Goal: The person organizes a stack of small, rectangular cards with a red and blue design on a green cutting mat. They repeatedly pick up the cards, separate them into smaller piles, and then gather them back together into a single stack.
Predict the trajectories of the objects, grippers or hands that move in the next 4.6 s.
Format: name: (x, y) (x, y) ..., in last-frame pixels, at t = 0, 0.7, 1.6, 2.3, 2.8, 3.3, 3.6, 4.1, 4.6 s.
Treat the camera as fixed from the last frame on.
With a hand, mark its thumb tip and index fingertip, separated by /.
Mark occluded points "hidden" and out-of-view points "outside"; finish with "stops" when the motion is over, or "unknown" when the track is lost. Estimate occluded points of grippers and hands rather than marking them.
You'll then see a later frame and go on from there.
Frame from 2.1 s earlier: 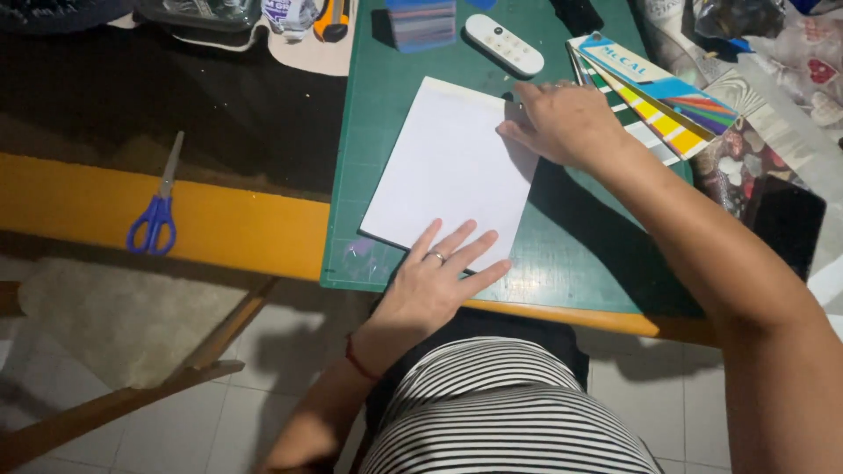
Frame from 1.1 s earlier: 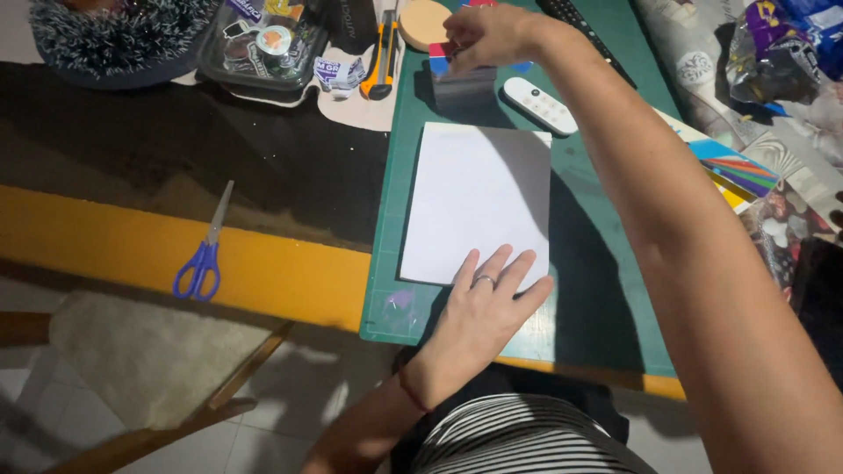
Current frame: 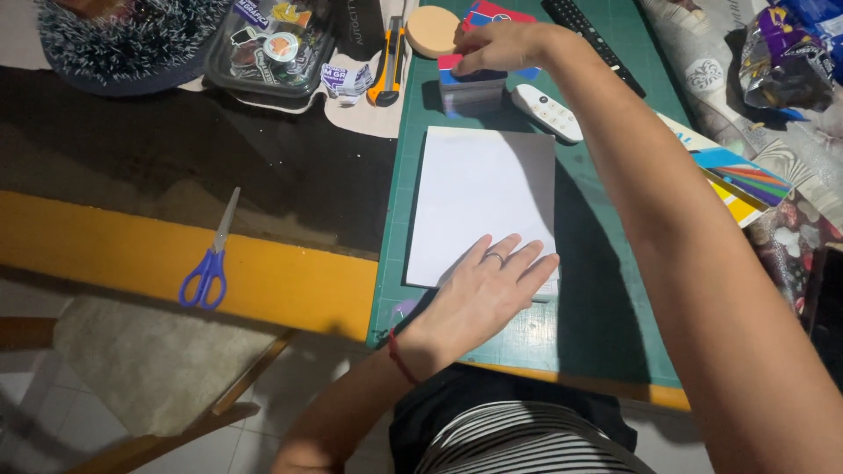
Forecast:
white notepad: (483, 211) (483, 211) (483, 211) (483, 211) (483, 212) (443, 216) (403, 218) (394, 226) (394, 226)
stack of red and blue cards: (470, 68) (473, 79) (471, 95) (484, 85) (550, 127) (617, 179) (580, 207) (566, 220) (562, 201)
left hand: (526, 295)/(552, 257) (525, 299)/(548, 260) (524, 291)/(563, 265) (517, 285)/(572, 266) (550, 297)/(549, 267) (501, 301)/(502, 272) (460, 298)/(456, 274) (547, 273)/(493, 182) (582, 208)/(564, 185)
right hand: (455, 68)/(453, 50) (456, 82)/(474, 56) (468, 121)/(468, 84) (486, 108)/(471, 55) (544, 152)/(533, 88) (591, 210)/(587, 141) (565, 236)/(557, 176) (549, 251)/(548, 191) (546, 236)/(559, 176)

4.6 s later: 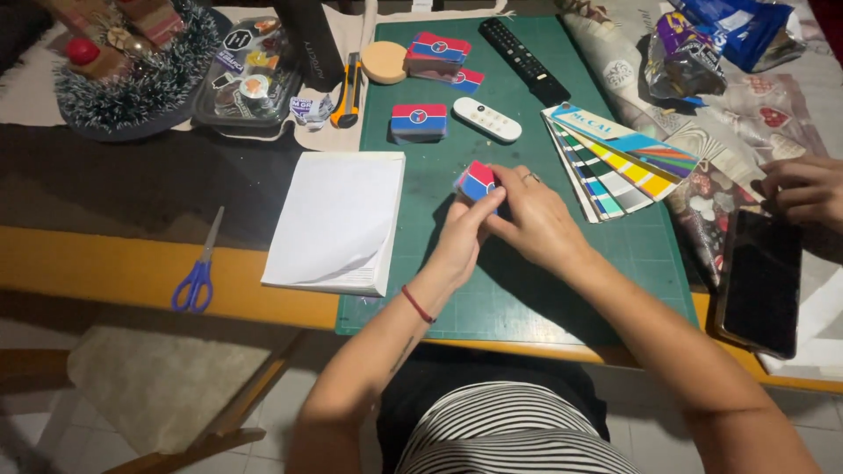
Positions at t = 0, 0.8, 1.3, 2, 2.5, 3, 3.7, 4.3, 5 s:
stack of red and blue cards: (477, 183) (466, 208) (455, 201) (464, 205) (450, 200) (445, 197) (453, 196) (446, 191) (456, 194)
left hand: (504, 191)/(495, 176) (489, 202)/(480, 200) (479, 202)/(468, 187) (482, 204)/(473, 187) (468, 192)/(454, 181) (458, 186)/(446, 177) (463, 189)/(449, 178) (455, 185)/(440, 173) (471, 190)/(459, 177)
right hand: (484, 221)/(490, 169) (472, 228)/(489, 186) (483, 203)/(481, 182) (471, 191)/(488, 185) (494, 177)/(492, 177) (498, 168)/(506, 194) (482, 187)/(493, 154) (467, 210)/(484, 162) (468, 211)/(487, 168)

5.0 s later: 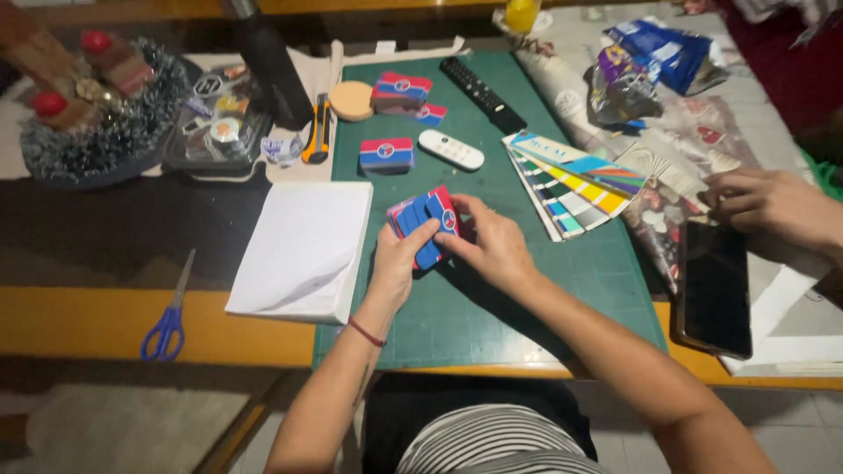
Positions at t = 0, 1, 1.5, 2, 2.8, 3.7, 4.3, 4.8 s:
stack of red and blue cards: (424, 225) (424, 228) (422, 230) (419, 228) (416, 228) (419, 236) (437, 241) (432, 240)
left hand: (438, 221)/(426, 209) (436, 222)/(423, 209) (436, 219)/(423, 210) (425, 217)/(410, 210) (424, 214)/(414, 208) (438, 227)/(425, 213) (451, 236)/(440, 217) (446, 234)/(436, 215)
right hand: (436, 241)/(452, 199) (442, 235)/(454, 205) (444, 232)/(453, 207) (461, 230)/(478, 202) (476, 221)/(491, 220) (475, 228)/(495, 217) (446, 223)/(461, 231) (452, 218)/(466, 235)

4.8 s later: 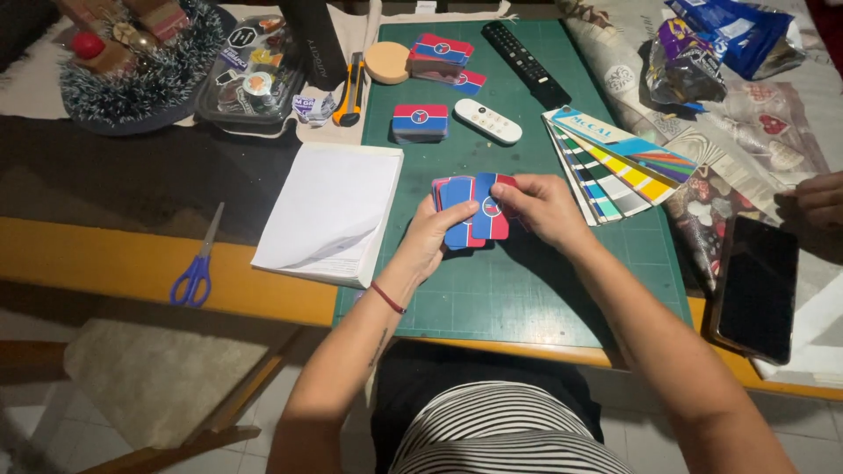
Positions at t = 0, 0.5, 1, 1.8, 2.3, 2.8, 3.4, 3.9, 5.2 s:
red and blue card: hidden hidden hidden (490, 197) (503, 215) hidden hidden hidden hidden
red and blue card: hidden hidden hidden hidden hidden hidden (509, 194) (510, 215) hidden
left hand: (477, 207)/(467, 187) (476, 199)/(461, 183) (473, 203)/(464, 188) (469, 202)/(460, 189) (476, 206)/(464, 186) (474, 208)/(465, 187) (463, 195)/(450, 182) (468, 199)/(458, 184) (480, 206)/(470, 186)
right hand: (486, 190)/(498, 210) (502, 208)/(511, 175) (490, 189)/(489, 195) (484, 190)/(485, 184) (491, 181)/(500, 180) (480, 189)/(486, 194) (513, 170)/(523, 194) (530, 376)/(489, 355) (474, 200)/(484, 202)

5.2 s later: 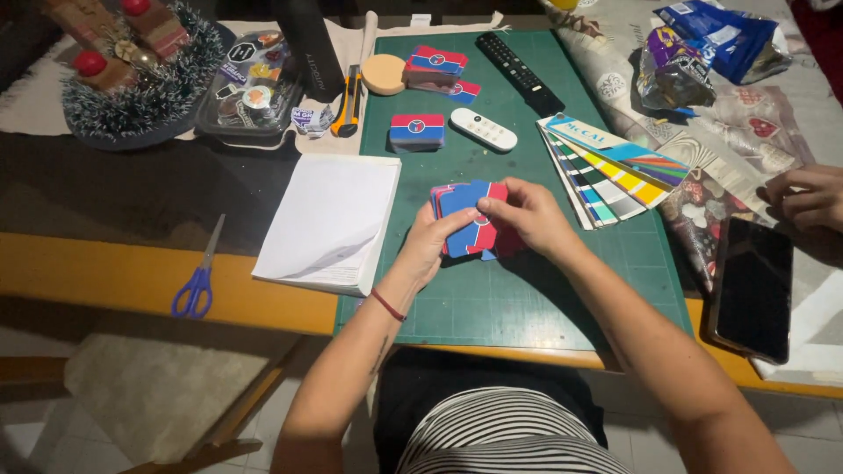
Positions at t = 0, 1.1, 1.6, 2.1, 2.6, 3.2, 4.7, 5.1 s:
stack of red and blue cards: (462, 219) (456, 219) (441, 212) (464, 226) (458, 220) (456, 219) (452, 217) (444, 214)
red and blue card: hidden (490, 212) (505, 222) hidden hidden hidden hidden hidden
red and blue card: hidden hidden hidden hidden (492, 210) (505, 224) hidden hidden
red and blue card: hidden hidden hidden hidden hidden hidden (505, 196) (499, 218)
left hand: (479, 213)/(469, 194) (475, 210)/(466, 194) (457, 199)/(449, 188) (483, 225)/(474, 201) (474, 211)/(468, 195) (474, 212)/(461, 194) (466, 199)/(460, 196) (456, 196)/(450, 190)
right hand: (473, 207)/(483, 210) (483, 194)/(487, 204) (494, 207)/(510, 197) (472, 207)/(471, 209) (489, 191)/(498, 195) (493, 183)/(497, 184) (495, 190)/(498, 190) (491, 208)/(511, 218)

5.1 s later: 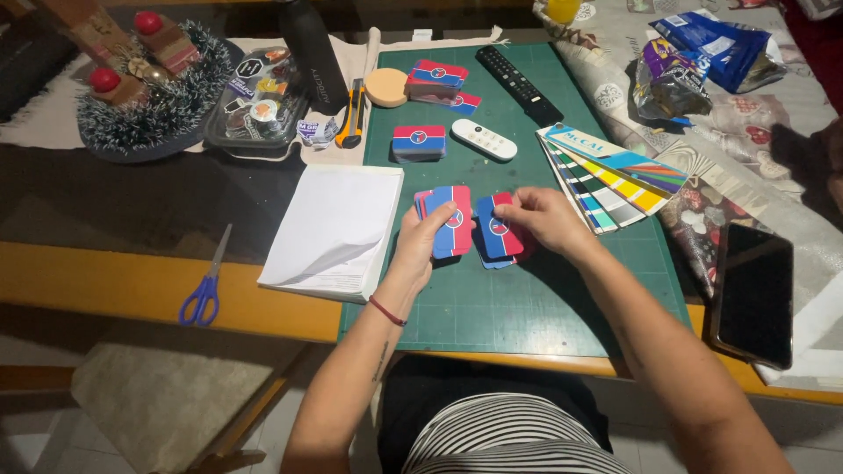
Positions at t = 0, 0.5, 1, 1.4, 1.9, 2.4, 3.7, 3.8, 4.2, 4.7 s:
red and blue card: hidden hidden (497, 215) (504, 234) hidden hidden hidden hidden hidden hidden
red and blue card: hidden hidden hidden hidden (491, 207) (501, 224) hidden hidden hidden hidden
left hand: (457, 204)/(451, 198) (470, 216)/(457, 201) (466, 209)/(457, 198) (466, 211)/(457, 200) (468, 215)/(464, 203) (469, 209)/(456, 200) (459, 207)/(450, 192) (462, 209)/(451, 191) (473, 216)/(464, 198) (470, 217)/(459, 202)
right hand: (491, 215)/(511, 226) (493, 196)/(507, 199) (495, 200)/(493, 196) (493, 202)/(502, 190) (474, 216)/(484, 197) (498, 226)/(503, 192) (496, 211)/(498, 208) (496, 216)/(499, 209) (470, 229)/(487, 197) (502, 194)/(507, 182)

